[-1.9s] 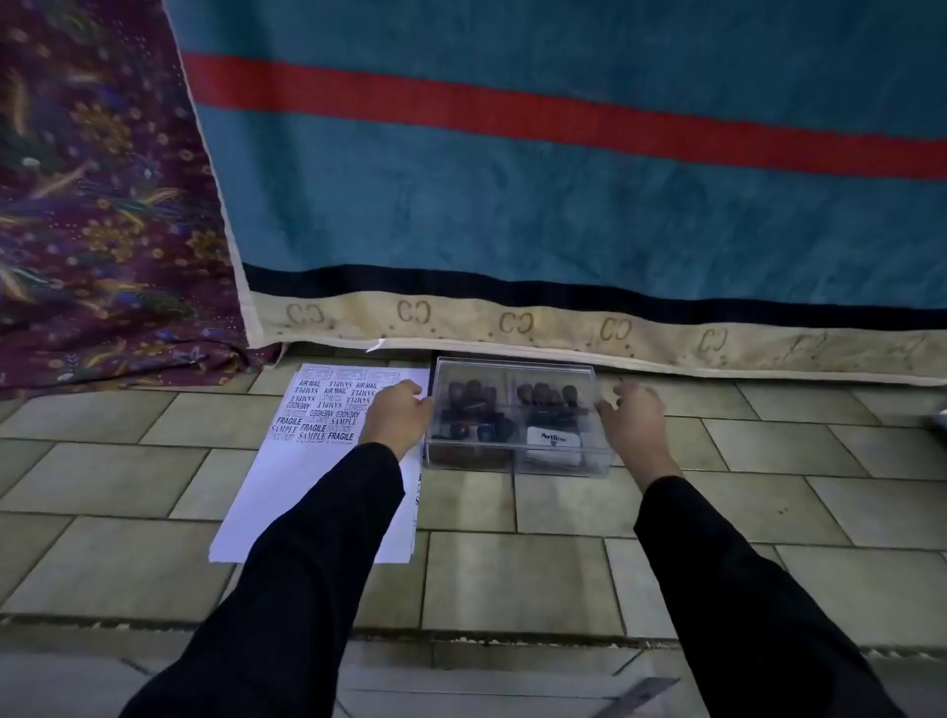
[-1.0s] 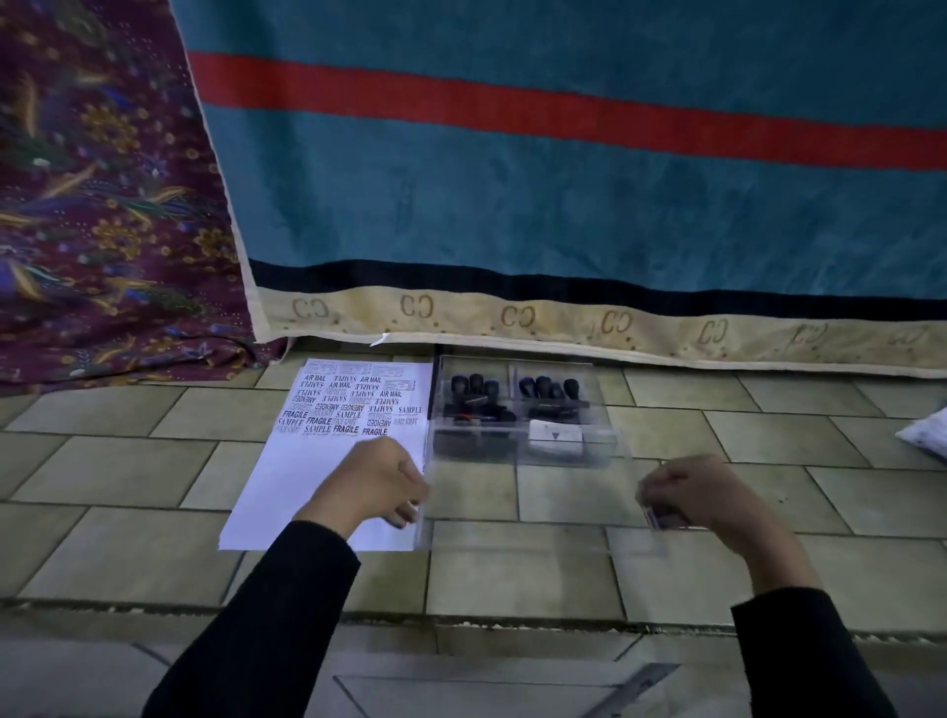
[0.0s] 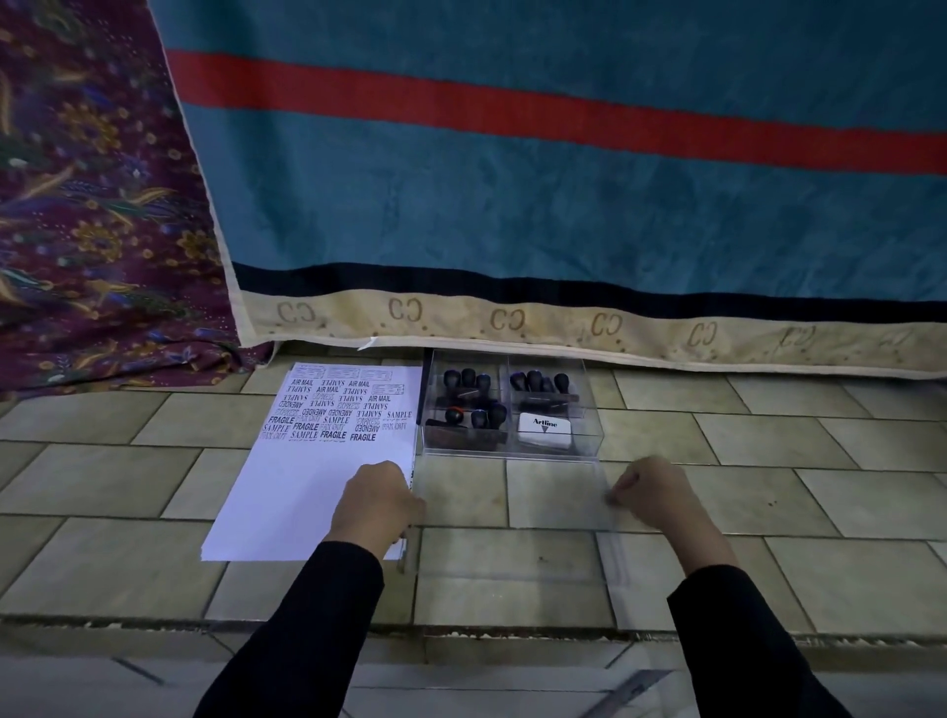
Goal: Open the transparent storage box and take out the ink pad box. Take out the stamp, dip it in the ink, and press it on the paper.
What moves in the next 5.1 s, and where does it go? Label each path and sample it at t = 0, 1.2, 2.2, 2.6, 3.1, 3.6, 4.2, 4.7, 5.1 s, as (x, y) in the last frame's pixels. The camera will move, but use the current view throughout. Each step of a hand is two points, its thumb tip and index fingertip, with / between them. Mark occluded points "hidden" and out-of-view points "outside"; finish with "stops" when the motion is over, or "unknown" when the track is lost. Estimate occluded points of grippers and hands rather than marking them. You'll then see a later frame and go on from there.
ink pad box with white lid: (545, 429) (489, 449) (451, 512) (451, 502) stops
red-topped stamp: (453, 428) (453, 428) (453, 428) (453, 428) (453, 428) (447, 428) (455, 393) (453, 489) (450, 491)
left hand: (406, 507)/(400, 514) (393, 439)/(395, 424) (446, 535)/(432, 481) (446, 534)/(421, 441) (445, 520)/(422, 446) (424, 492)/(418, 445) (446, 528)/(425, 453) stops
right hand: (611, 501)/(620, 503) (504, 442)/(495, 432) (452, 505)/(457, 483) (474, 458)/(473, 448) (475, 400)/(468, 397) (443, 409)/(456, 411) (454, 385)/(457, 367) (448, 487)/(443, 461) (440, 486)/(439, 462)

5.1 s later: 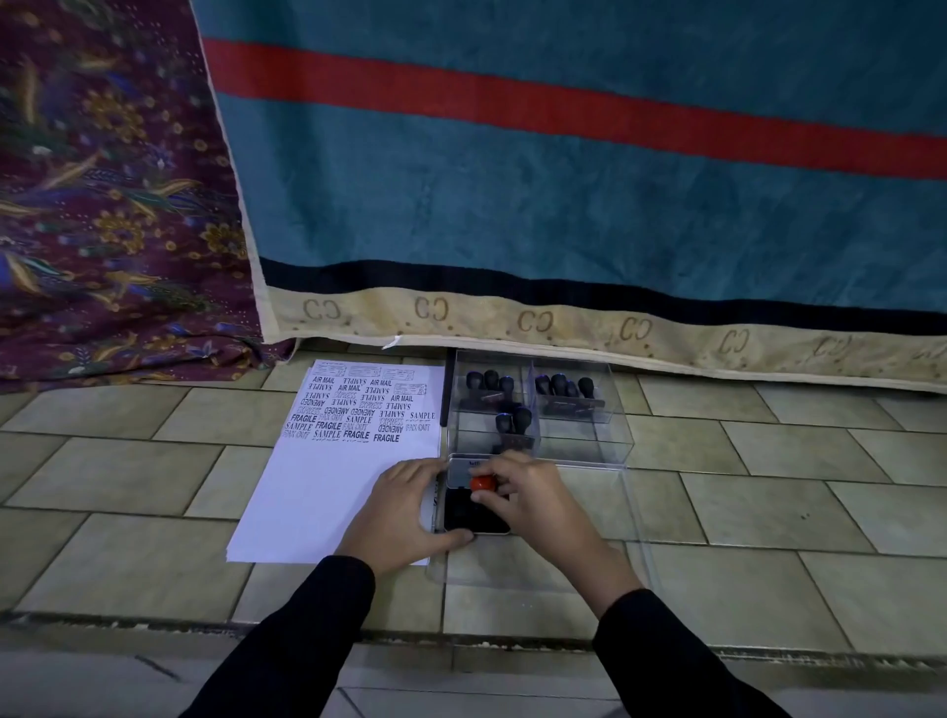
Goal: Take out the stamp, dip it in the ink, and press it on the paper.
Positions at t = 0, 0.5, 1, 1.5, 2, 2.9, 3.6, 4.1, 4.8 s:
red-topped stamp: (481, 497) (480, 503) (480, 500) (430, 436) (420, 425) (418, 428) (475, 355) (579, 412) (567, 440)
left hand: (475, 531)/(451, 458) (474, 531)/(453, 459) (416, 449)/(431, 446) (352, 450)/(349, 425) (357, 454)/(351, 431) (358, 454)/(353, 431) (352, 453)/(352, 432) (337, 436)/(343, 419) (469, 536)/(447, 450)
right hand: (471, 492)/(469, 467) (470, 493)/(470, 474) (473, 491)/(469, 471) (434, 427)/(435, 406) (419, 407)/(418, 395) (418, 418)/(419, 411) (491, 346)/(496, 335) (589, 390)/(599, 381) (562, 417)/(565, 420)

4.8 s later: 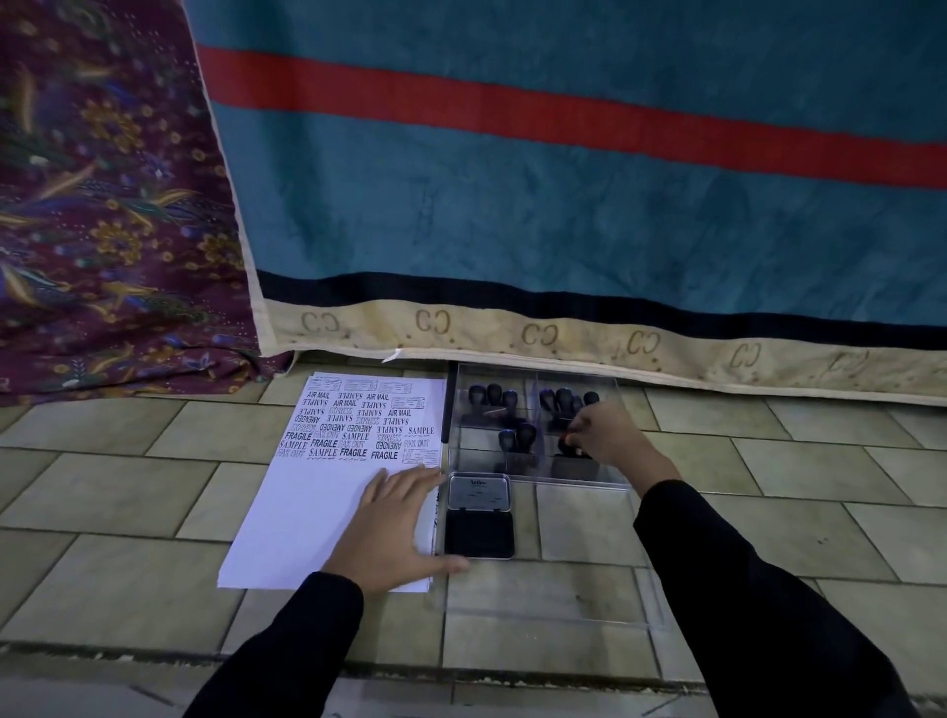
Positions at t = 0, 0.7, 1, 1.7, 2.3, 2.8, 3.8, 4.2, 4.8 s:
blue-topped stamp: (507, 447) (505, 439) (501, 414) (483, 514) (476, 526) (431, 449) (416, 460) (415, 463) (602, 406)
left hand: (470, 562)/(448, 469) (469, 557)/(451, 468) (470, 555)/(451, 469) (469, 557)/(449, 469) (407, 460)/(421, 447) (357, 474)/(349, 446) stops
right hand: (568, 434)/(571, 437) (506, 433)/(508, 427) (507, 412)/(516, 397) (480, 506)/(476, 489) (475, 524)/(471, 505) (435, 440)/(433, 414) (418, 453)/(418, 443) (426, 454)/(421, 454) (614, 397)/(612, 379)

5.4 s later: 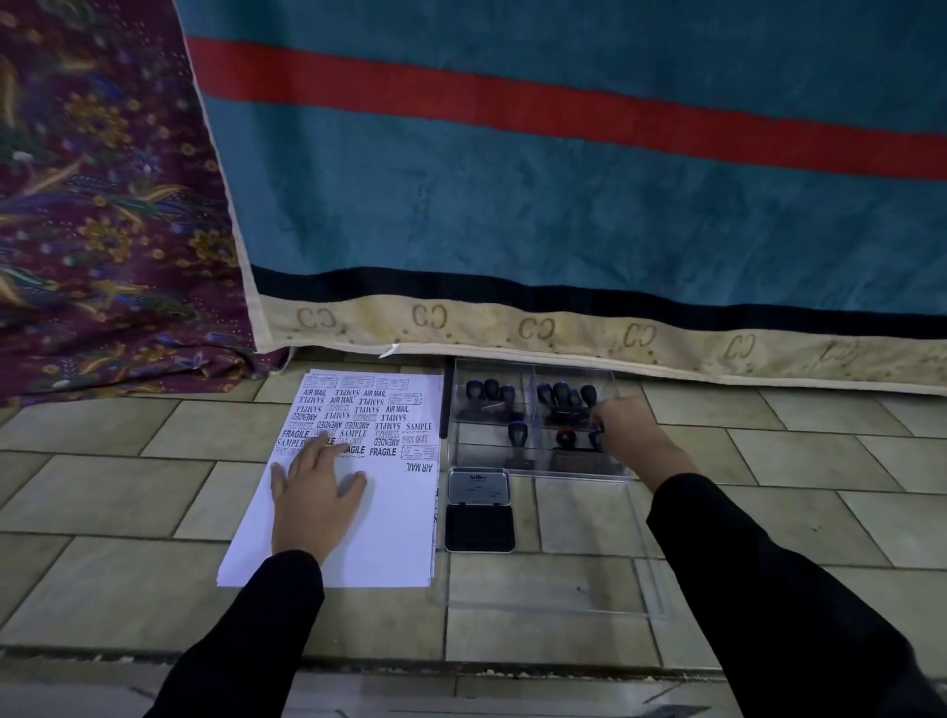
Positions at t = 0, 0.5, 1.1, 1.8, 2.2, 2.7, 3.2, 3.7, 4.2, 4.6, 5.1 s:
purple-topped stamp: (518, 443) (519, 445) (501, 421) (477, 517) (477, 518) (474, 503) (415, 459) (417, 464) (418, 462) (575, 377) (589, 422)
left hand: (355, 475)/(347, 448) (426, 475)/(421, 446) (474, 551)/(455, 477) (473, 553)/(456, 478) (474, 553)/(456, 479) (382, 459)/(397, 435) (368, 470)/(375, 442) (368, 469)/(364, 433) (370, 470)/(370, 437) (368, 474)/(377, 448) (367, 472)/(376, 445)
right hand: (602, 435)/(594, 427) (525, 422)/(527, 421) (499, 418)/(506, 392) (470, 515)/(463, 483) (468, 515)/(464, 487) (470, 505)/(463, 473) (412, 453)/(410, 428) (414, 461)/(411, 437) (419, 455)/(414, 437) (579, 374)/(588, 358) (592, 419)/(592, 417)

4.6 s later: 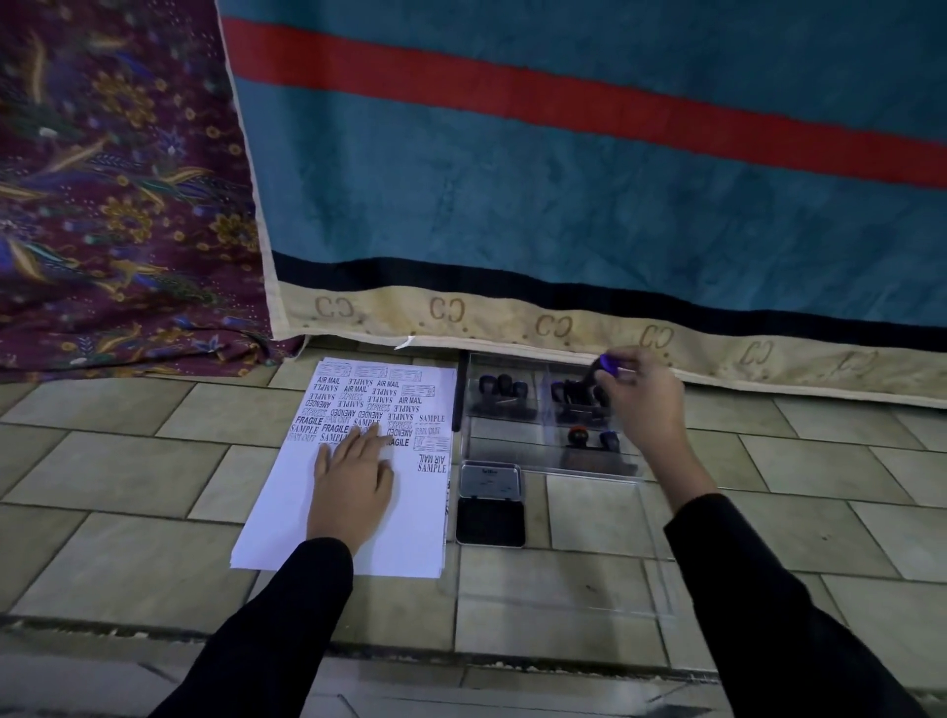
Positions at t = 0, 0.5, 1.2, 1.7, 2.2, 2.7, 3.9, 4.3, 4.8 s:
purple-topped stamp: (595, 376) (605, 422) hidden hidden hidden hidden (596, 433) stops
purple-topped stamp: (487, 389) (487, 389) (487, 389) (485, 387) (496, 373) (512, 457) (498, 509) (440, 458) (430, 461)
left hand: (380, 464)/(390, 438) (379, 462)/(389, 435) (380, 462)/(389, 436) (382, 462)/(392, 438) (365, 444)/(375, 421) (466, 510)/(459, 463) (403, 458)/(413, 435) (380, 476)/(385, 448) (380, 476)/(384, 447)
right hand: (597, 374)/(606, 358) (606, 419)/(607, 417) (602, 405)/(591, 409) (491, 382)/(485, 374) (501, 367)/(500, 354) (508, 456)/(508, 424) (493, 510)/(493, 482) (438, 454)/(438, 431) (428, 457)/(427, 435)

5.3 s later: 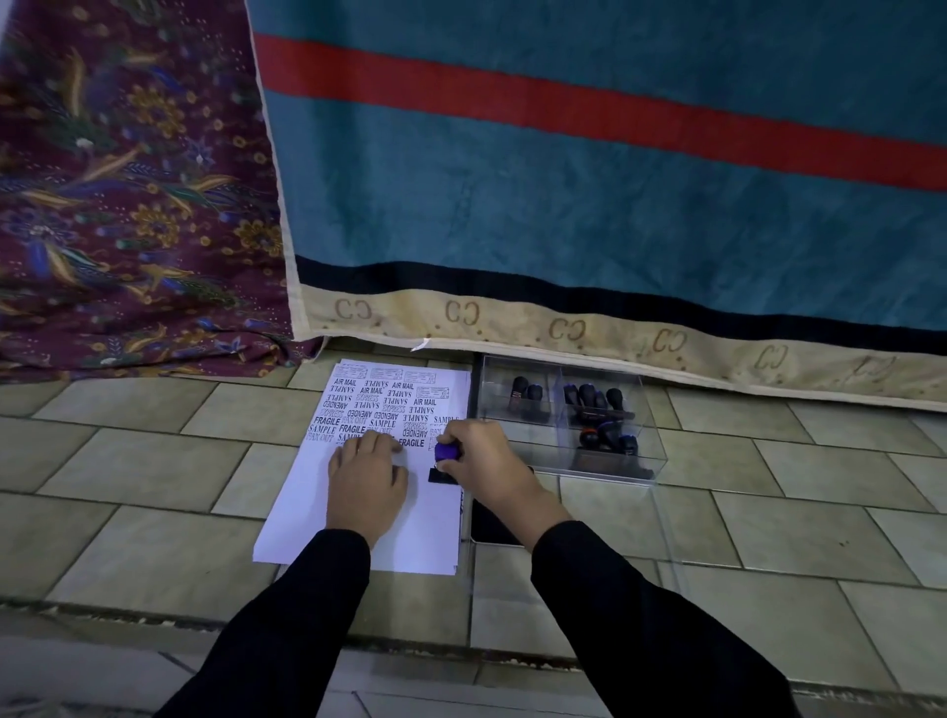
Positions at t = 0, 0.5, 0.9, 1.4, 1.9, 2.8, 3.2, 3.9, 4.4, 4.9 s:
purple-topped stamp: (445, 463) (512, 386) (497, 433) (490, 436) stops
dark blue-topped stamp: (519, 389) (519, 389) (519, 389) hidden hidden (499, 392) (502, 386) (509, 455) (510, 512) (510, 515)
left hand: (394, 468)/(396, 452) (394, 467)/(397, 455) (393, 468)/(398, 454) (396, 466)/(398, 453) (395, 466)/(398, 455) (394, 468)/(399, 454) (394, 466)/(398, 454) (437, 470)/(429, 444) (497, 546)/(479, 474) (499, 546)/(482, 477)
right hand: (445, 459)/(445, 441) (510, 384)/(516, 364) (496, 417)/(503, 411) (531, 375)/(516, 379) (513, 385)/(524, 381) (514, 383)/(506, 379) (507, 386)/(510, 374) (511, 453)/(507, 426) (500, 511)/(502, 494) (500, 515)/(504, 498)

